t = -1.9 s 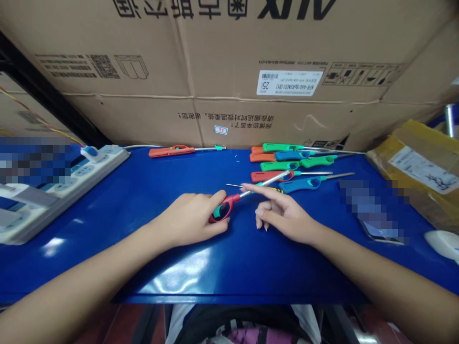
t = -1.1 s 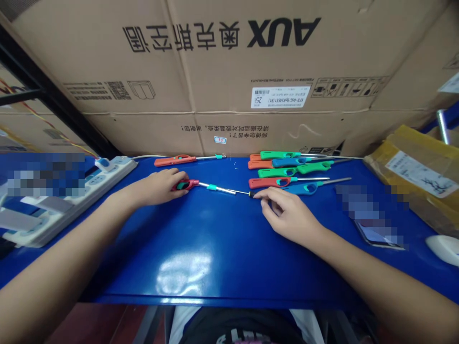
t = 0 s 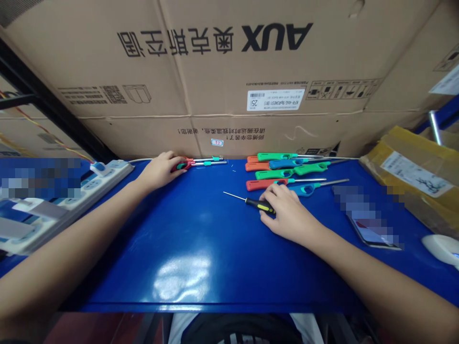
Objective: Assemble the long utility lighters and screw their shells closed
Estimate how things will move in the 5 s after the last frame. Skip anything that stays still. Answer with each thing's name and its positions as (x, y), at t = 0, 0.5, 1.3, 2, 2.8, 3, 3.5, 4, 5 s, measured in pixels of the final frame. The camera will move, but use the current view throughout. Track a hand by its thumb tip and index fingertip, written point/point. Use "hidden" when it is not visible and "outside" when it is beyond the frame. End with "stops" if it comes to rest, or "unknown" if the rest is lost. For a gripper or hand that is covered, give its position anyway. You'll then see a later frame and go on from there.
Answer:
black and yellow screwdriver: (255, 204) (256, 205) (302, 173) (264, 208) (246, 203) (239, 201) (241, 201) (242, 204) (243, 206)
blue utility lighter: (307, 188) (307, 188) (292, 199) (265, 222) (239, 231) (254, 228) (251, 230) (249, 231) (255, 226)
left hand: (186, 169)/(187, 164) (189, 170)/(191, 163) (279, 219)/(274, 201) (248, 239)/(249, 225) (247, 237)/(249, 228) (248, 238)/(249, 224) (246, 239)/(249, 227) stops
right hand: (263, 211)/(261, 206) (261, 212)/(260, 210) (307, 163)/(306, 171) (266, 200)/(262, 193) (227, 208)/(225, 208) (226, 200)/(229, 195) (230, 203)/(241, 200) (234, 207)/(228, 194) (241, 203)/(239, 199)

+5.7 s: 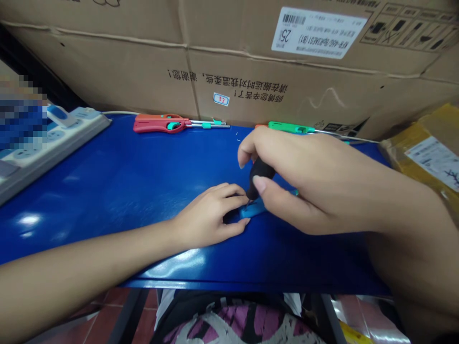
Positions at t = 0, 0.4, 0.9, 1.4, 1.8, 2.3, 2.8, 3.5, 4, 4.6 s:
black and yellow screwdriver: (258, 180) (265, 177) (263, 175) (260, 181) (262, 180) (260, 180) (265, 179) (264, 181) (262, 182) (268, 179)
right hand: (255, 179)/(247, 171) (250, 179)/(251, 168) (252, 176)/(254, 164) (259, 182)/(248, 170) (253, 181)/(247, 162) (256, 182)/(242, 161) (249, 185)/(257, 172) (258, 177)/(251, 166) (251, 184)/(253, 167) (255, 179)/(257, 169)

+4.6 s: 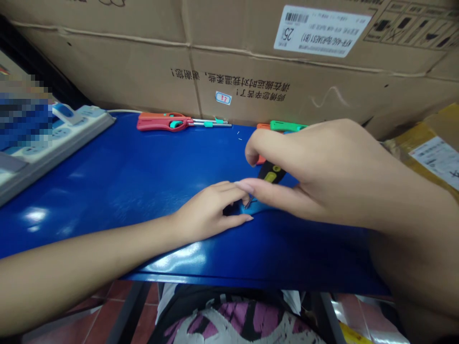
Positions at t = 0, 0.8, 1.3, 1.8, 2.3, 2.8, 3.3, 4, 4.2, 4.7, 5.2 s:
black and yellow screwdriver: (268, 176) (263, 176) (284, 165) (292, 175) (301, 170) (306, 169) (307, 166) (305, 166) (303, 165) (304, 147) (277, 168)
blue utility lighter: (260, 206) (272, 203) (283, 201) (281, 203) (281, 201) (282, 202) (282, 202) (282, 202) (282, 202) (282, 202) (265, 196)
left hand: (251, 219)/(249, 208) (252, 219)/(250, 207) (249, 218)/(245, 208) (243, 205)/(244, 207) (241, 202)/(238, 205) (251, 194)/(239, 197) (241, 152)/(238, 153) unknown
right hand: (255, 176)/(257, 166) (264, 173)/(255, 166) (303, 131)/(303, 142) (292, 159)/(296, 164) (294, 158)/(298, 163) (296, 158)/(301, 163) (296, 158)/(301, 161) (296, 158)/(300, 161) (296, 157)/(298, 161) (304, 149)/(297, 152) (283, 167)/(275, 168)

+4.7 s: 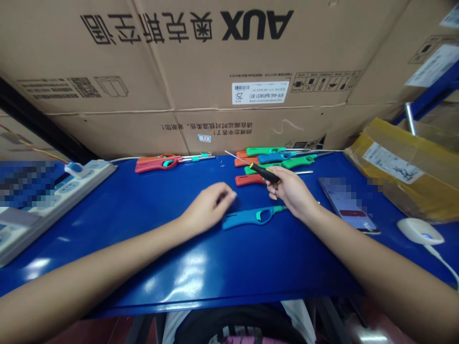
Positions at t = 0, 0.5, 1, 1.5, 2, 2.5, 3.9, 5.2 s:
black and yellow screwdriver: (260, 171) (247, 188) (244, 190) stops
blue utility lighter: (260, 215) (244, 213) (228, 223) (212, 215) (224, 223) (225, 213) (227, 218) (222, 215)
left hand: (237, 192)/(233, 199) (231, 225)/(236, 221) (225, 233)/(230, 236) (211, 219)/(207, 231) (236, 243)/(238, 234) (232, 230)/(236, 210) (232, 238)/(235, 209) (222, 217)/(228, 193)
right hand: (268, 170)/(266, 173) (258, 186)/(253, 188) (236, 226)/(240, 225) (259, 199)/(256, 200) (243, 185)/(236, 194) (249, 181)/(243, 192) (230, 218)/(231, 202) (230, 235)/(228, 208)

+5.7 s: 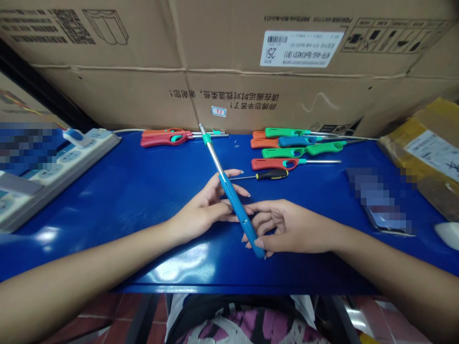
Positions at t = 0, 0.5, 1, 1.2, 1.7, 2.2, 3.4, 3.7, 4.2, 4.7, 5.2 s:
blue utility lighter: (236, 203) (234, 203) (234, 205) (234, 203) (231, 198) (230, 198) (230, 192) (231, 192) (234, 192) (233, 194) (229, 199)
left hand: (240, 203)/(241, 173) (239, 202)/(236, 177) (245, 208)/(238, 183) (245, 207)/(238, 181) (240, 201)/(231, 175) (240, 200)/(227, 172) (233, 197)/(218, 163) (234, 187)/(219, 168) (231, 188)/(219, 168) (225, 193)/(220, 169) (243, 199)/(232, 175)
right hand: (252, 246)/(234, 220) (249, 247)/(239, 211) (251, 243)/(242, 221) (252, 243)/(241, 223) (256, 243)/(238, 201) (258, 239)/(238, 199) (257, 221)/(257, 205) (261, 216)/(259, 203) (260, 215)/(257, 204) (253, 215)/(251, 208) (239, 251)/(250, 231)

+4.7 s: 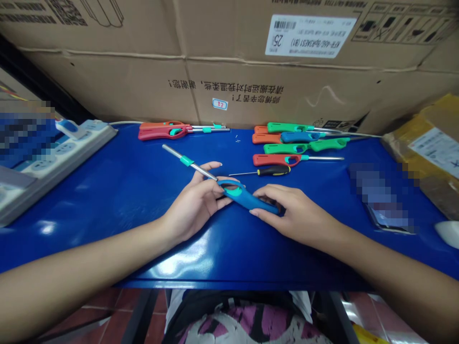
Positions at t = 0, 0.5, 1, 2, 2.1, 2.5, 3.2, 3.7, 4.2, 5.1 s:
blue utility lighter: (234, 190) (230, 195) (237, 217) (242, 204) (243, 204) (245, 197) (246, 201) (243, 204) (243, 204) (241, 207)
left hand: (226, 188)/(221, 164) (244, 195)/(233, 170) (239, 233)/(251, 218) (233, 208)/(238, 193) (232, 211)/(240, 195) (237, 202)/(243, 187) (234, 205)/(238, 193) (228, 210)/(238, 197) (226, 208)/(240, 197) (228, 213)/(234, 196)
right hand: (254, 211)/(252, 204) (239, 248)/(251, 228) (259, 215)/(251, 204) (264, 204)/(268, 204) (265, 206)/(268, 206) (268, 206)/(272, 207) (269, 208)/(269, 200) (263, 208)/(265, 204) (264, 205)/(261, 202) (266, 209)/(260, 202)

